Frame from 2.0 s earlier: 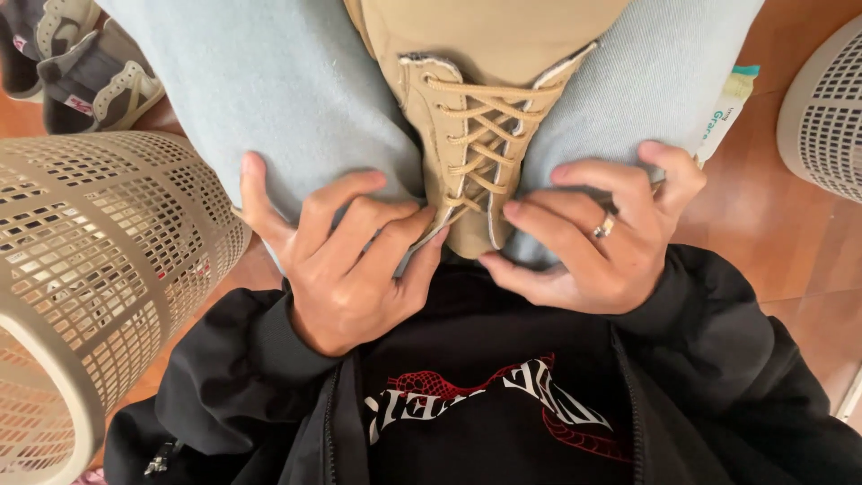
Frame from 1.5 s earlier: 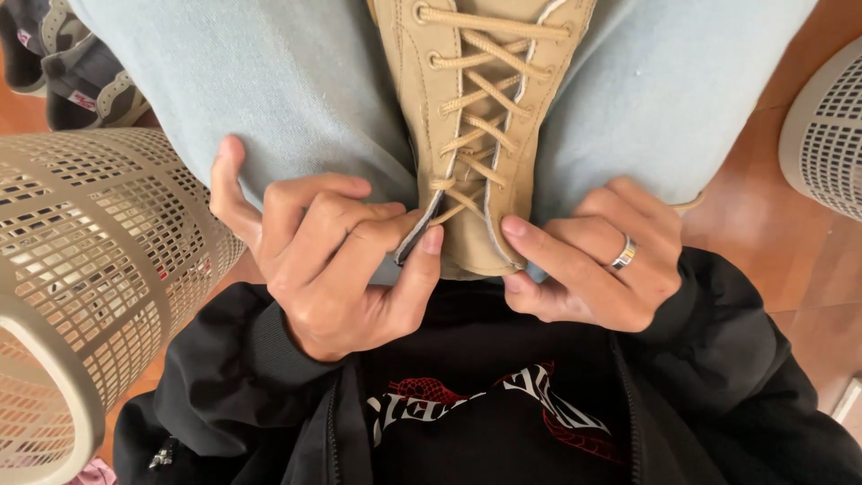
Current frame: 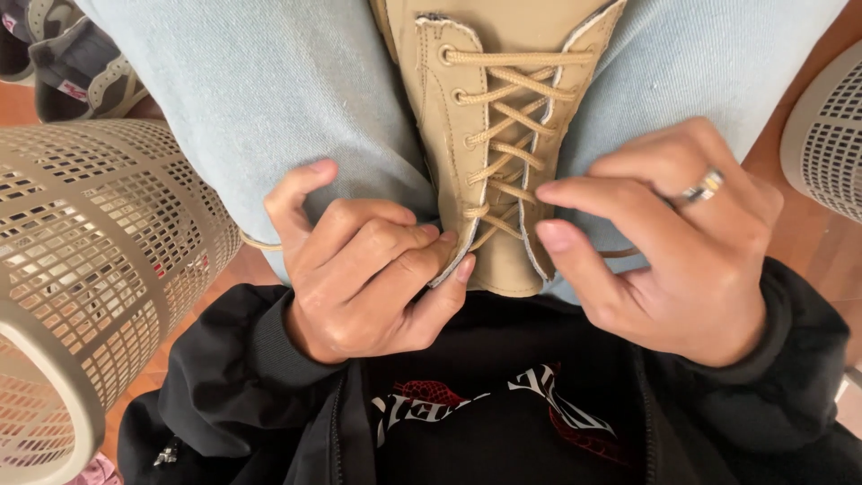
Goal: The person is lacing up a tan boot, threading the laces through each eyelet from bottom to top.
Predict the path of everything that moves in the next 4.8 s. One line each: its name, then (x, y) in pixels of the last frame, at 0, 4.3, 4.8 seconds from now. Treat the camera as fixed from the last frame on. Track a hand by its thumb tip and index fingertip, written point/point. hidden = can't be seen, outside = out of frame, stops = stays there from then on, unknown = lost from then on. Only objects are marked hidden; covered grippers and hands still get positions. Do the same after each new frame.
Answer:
right hand: (540, 212)/(551, 192) (493, 266)/(488, 241) (534, 238)/(527, 259)

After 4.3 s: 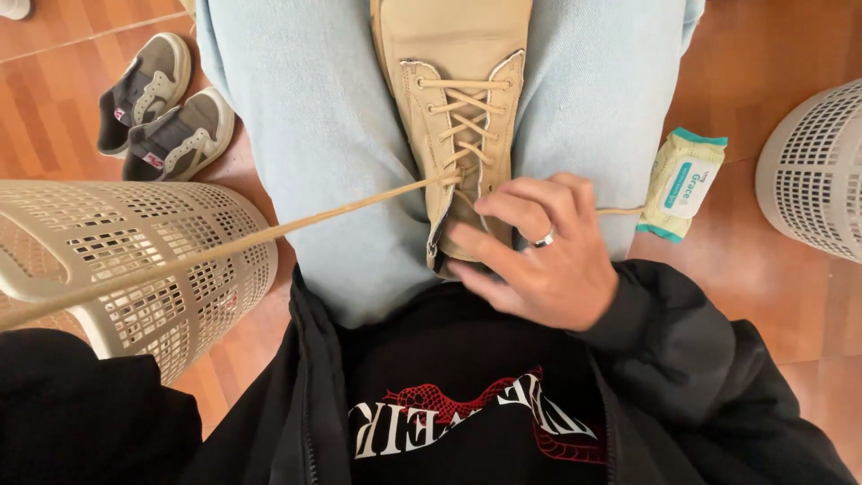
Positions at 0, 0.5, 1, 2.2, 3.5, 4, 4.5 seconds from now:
tan shoelace: hidden hidden (455, 175) (457, 153) (477, 143) stops
right hand: (467, 254)/(456, 223) (494, 223)/(484, 233) (503, 221)/(496, 231) (502, 224)/(497, 228) (523, 216)/(521, 231) (510, 244)/(521, 227) (512, 245)/(523, 228)

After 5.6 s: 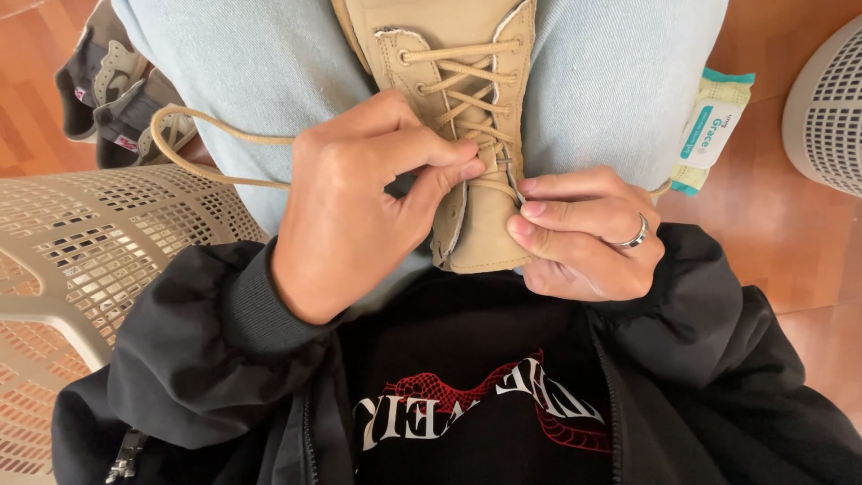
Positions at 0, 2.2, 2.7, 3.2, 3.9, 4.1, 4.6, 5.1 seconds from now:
tan boot: (458, 100) (440, 90) (440, 90) (435, 64) (440, 90) stops
tan shoelace: (471, 124) hidden hidden (553, 204) (391, 111) (431, 113) (441, 123) (455, 124)
left hand: (476, 160)/(467, 157) (472, 206)/(459, 151) (523, 210)/(508, 142) (541, 291)/(496, 281) (213, 179)/(124, 131) (384, 212)/(261, 211) (468, 241)/(442, 288) (468, 206)/(465, 185)

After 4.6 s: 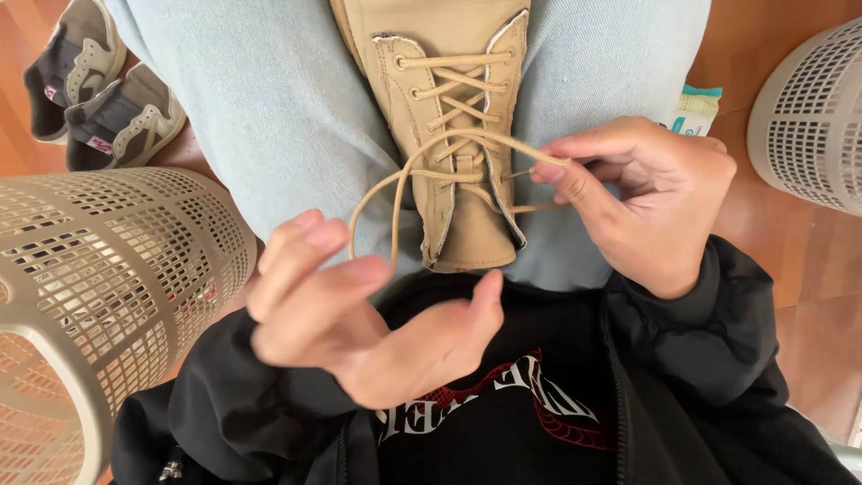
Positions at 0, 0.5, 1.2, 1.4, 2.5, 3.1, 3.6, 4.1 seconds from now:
tan boot: (451, 105) (458, 108) (463, 108) (462, 108) (451, 104) (447, 116) (437, 129) (435, 125)
tan shoelace: (451, 137) (468, 140) (477, 143) (475, 145) (462, 177) (474, 187) (492, 169) (502, 160)
left hand: (484, 253)/(466, 299) (479, 219)/(478, 199) (489, 190)/(487, 185) (488, 196)/(483, 195) unknown
right hand: (541, 161)/(560, 152) (522, 167)/(545, 161) (517, 172)/(542, 172) (517, 175)/(542, 175) (504, 173)/(514, 175) (484, 369)/(513, 366) unknown

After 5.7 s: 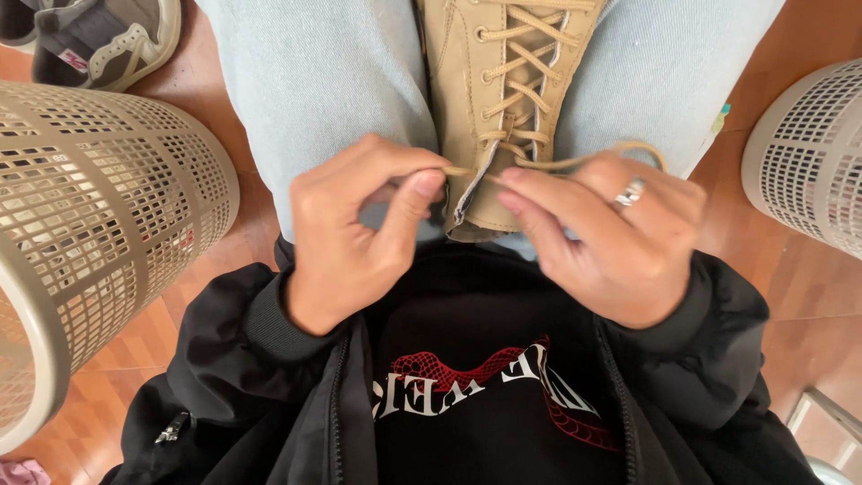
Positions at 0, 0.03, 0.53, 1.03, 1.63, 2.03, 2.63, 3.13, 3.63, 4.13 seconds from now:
tan boot: (506, 84) (506, 84) (506, 84) (506, 84) (533, 96) (536, 98) (541, 105) (542, 99) stops
tan shoelace: (515, 135) (515, 135) (518, 126) (520, 117) (535, 119) (538, 118) (539, 124) (547, 109) (544, 114) (549, 116)
right hand: (512, 173)/(517, 167) (518, 169)/(524, 166) (537, 188)/(571, 144) (577, 153)/(586, 142) (553, 81)/(565, 67) (580, 73)/(577, 86) (588, 78)/(587, 86) (560, 107)/(570, 97) (583, 101)/(578, 106) (583, 102)/(574, 117)

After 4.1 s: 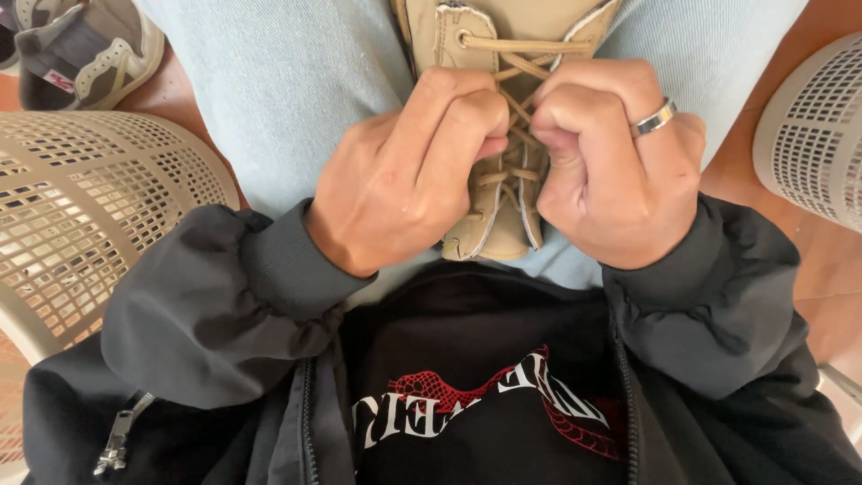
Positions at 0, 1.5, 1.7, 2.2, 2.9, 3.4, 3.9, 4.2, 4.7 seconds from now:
tan boot: (512, 97) (516, 109) (519, 111) (514, 119) (510, 127) (521, 136) stops
tan shoelace: (520, 116) (527, 113) (527, 109) (525, 102) (529, 104) (512, 154) stops
left hand: (486, 110)/(497, 110) (481, 148)/(483, 151) (482, 148)/(483, 149) (483, 140)/(493, 141) (478, 141)/(490, 129) (459, 166)/(479, 150) (446, 174)/(460, 166) (451, 178)/(456, 175) (465, 189)/(468, 190)
right hand: (556, 100)/(546, 115) (579, 154)/(558, 144) (560, 144)/(541, 127) (545, 135)/(541, 123) (537, 138)/(548, 126) (566, 151)/(563, 144) (582, 157)/(579, 153) (575, 167)/(581, 172) (556, 204)/(571, 198)

